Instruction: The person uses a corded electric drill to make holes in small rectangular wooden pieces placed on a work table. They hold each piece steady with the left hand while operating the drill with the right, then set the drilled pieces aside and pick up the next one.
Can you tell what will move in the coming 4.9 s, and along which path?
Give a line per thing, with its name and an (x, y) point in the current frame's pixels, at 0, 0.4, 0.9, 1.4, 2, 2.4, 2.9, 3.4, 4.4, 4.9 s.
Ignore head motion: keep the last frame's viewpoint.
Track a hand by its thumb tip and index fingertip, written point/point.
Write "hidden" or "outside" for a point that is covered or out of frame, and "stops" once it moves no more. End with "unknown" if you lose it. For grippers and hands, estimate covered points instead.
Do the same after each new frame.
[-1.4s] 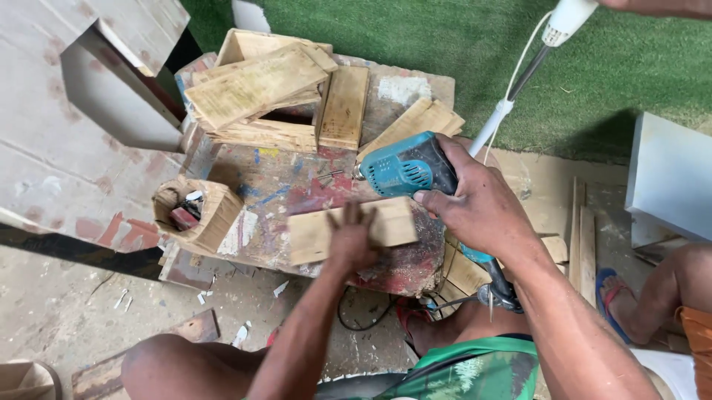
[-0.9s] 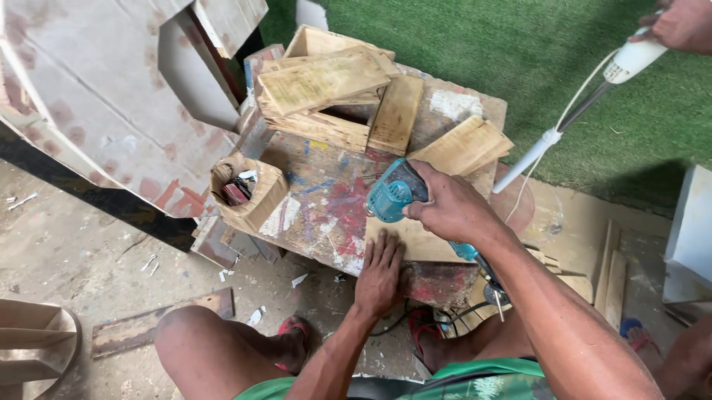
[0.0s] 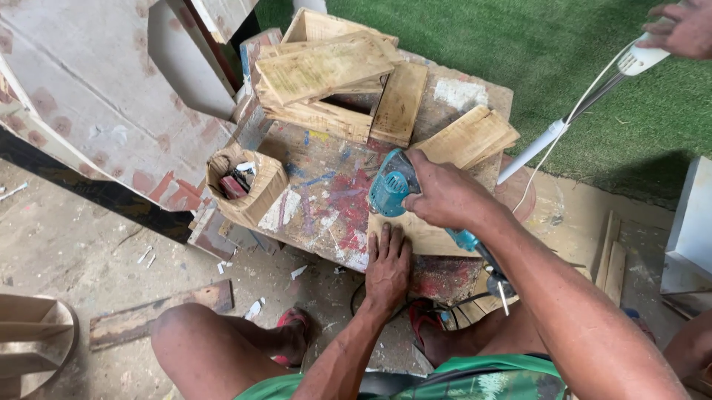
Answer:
teal corded electric drill: (396, 186) (393, 182) (393, 184) (393, 186) (387, 188) (375, 193) (409, 208) (394, 224) (384, 226) (384, 227)
left hand: (412, 256)/(409, 239) (411, 254)/(410, 242) (410, 254)/(410, 241) (411, 255)/(411, 240) (414, 254)/(419, 235) (412, 251)/(415, 235) (415, 261)/(413, 235) (415, 256)/(415, 249) (421, 265)/(420, 257) (423, 263)/(420, 251)
right hand: (410, 203)/(408, 159) (406, 201)/(409, 159) (407, 202)/(411, 162) (408, 202)/(412, 163) (401, 204)/(399, 165) (392, 213)/(389, 171) (422, 235)/(416, 178) (412, 249)/(401, 196) (406, 250)/(398, 192) (405, 251)/(397, 195)

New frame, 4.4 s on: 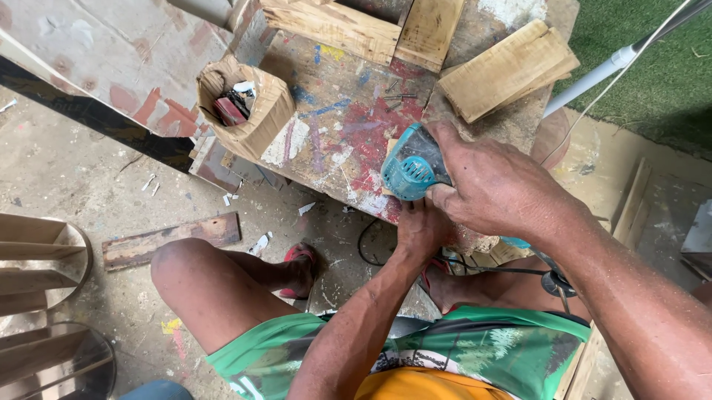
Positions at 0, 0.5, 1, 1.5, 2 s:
teal corded electric drill: (413, 167) (412, 169) (410, 169) (495, 106) (594, 152)
small rectangular wooden board: (443, 178) (443, 179) (447, 174) (455, 175) (458, 178)
left hand: (441, 211)/(442, 203) (444, 210)/(443, 196) (442, 208)/(438, 198) (436, 200)/(439, 180) (433, 205)/(442, 149)
right hand: (437, 197)/(433, 125) (436, 199)/(431, 129) (430, 199)/(419, 126) (509, 162)/(511, 70) (617, 186)/(587, 169)

